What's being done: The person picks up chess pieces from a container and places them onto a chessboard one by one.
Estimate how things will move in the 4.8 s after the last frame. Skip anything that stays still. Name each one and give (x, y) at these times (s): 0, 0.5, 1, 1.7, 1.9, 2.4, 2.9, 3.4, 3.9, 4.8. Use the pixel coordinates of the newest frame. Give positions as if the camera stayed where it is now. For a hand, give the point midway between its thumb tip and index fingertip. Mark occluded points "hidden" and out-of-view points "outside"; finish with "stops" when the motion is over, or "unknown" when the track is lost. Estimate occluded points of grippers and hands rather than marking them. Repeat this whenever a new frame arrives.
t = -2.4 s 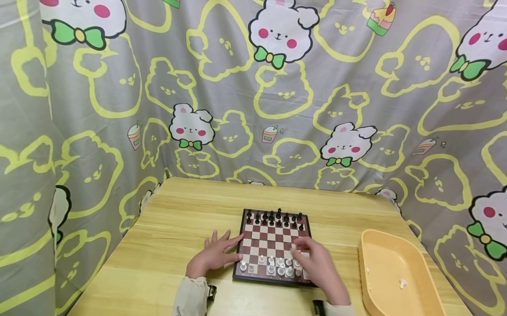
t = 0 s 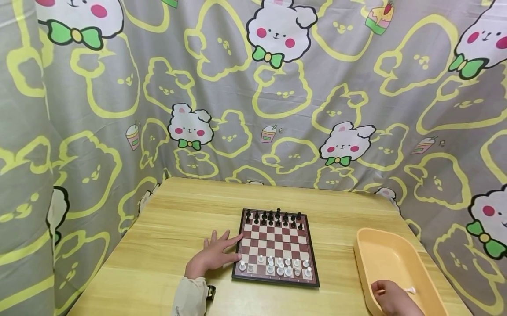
white pawn: hidden hidden (383, 292) (379, 252) (364, 244) (337, 229) (310, 232) (288, 233) (269, 235) (252, 254)

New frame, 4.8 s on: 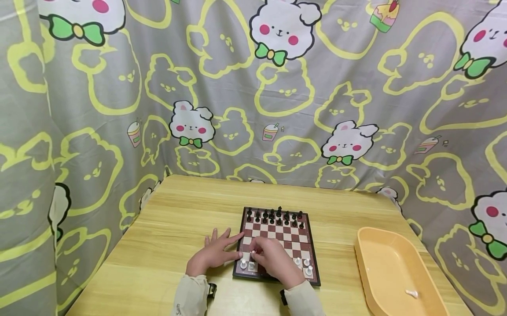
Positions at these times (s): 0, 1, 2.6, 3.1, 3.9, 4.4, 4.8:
white pawn: (412, 293) (412, 293) hidden hidden (405, 268) (406, 263) (388, 255)

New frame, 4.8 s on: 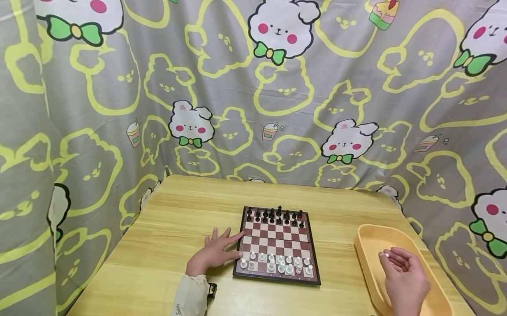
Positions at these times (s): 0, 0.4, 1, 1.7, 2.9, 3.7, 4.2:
white pawn: (387, 255) (364, 245) (328, 242) (288, 236) (248, 250) (244, 253) (244, 254)
right hand: (389, 253) (367, 246) (329, 242) (287, 237) (245, 252) (241, 255) (240, 255)

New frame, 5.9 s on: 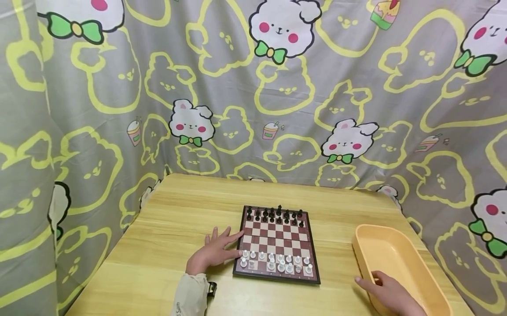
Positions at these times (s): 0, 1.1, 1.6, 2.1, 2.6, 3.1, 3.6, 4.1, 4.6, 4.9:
white bishop: hidden hidden (383, 258) (374, 250) (353, 236) (302, 229) (289, 226) (277, 229) (266, 249) (267, 254)

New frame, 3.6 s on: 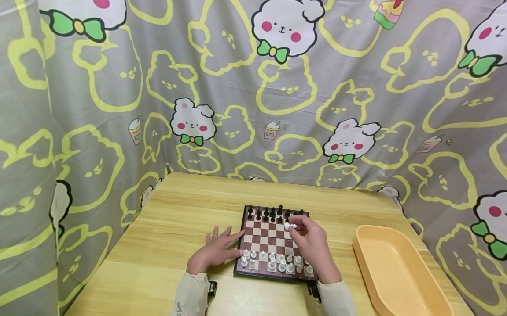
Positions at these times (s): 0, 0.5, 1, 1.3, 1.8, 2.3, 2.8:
white bishop: (290, 226) (278, 229) (267, 249) (268, 254) (262, 261) stops
right hand: (290, 226) (277, 231) (268, 251) (266, 257) (261, 263) stops

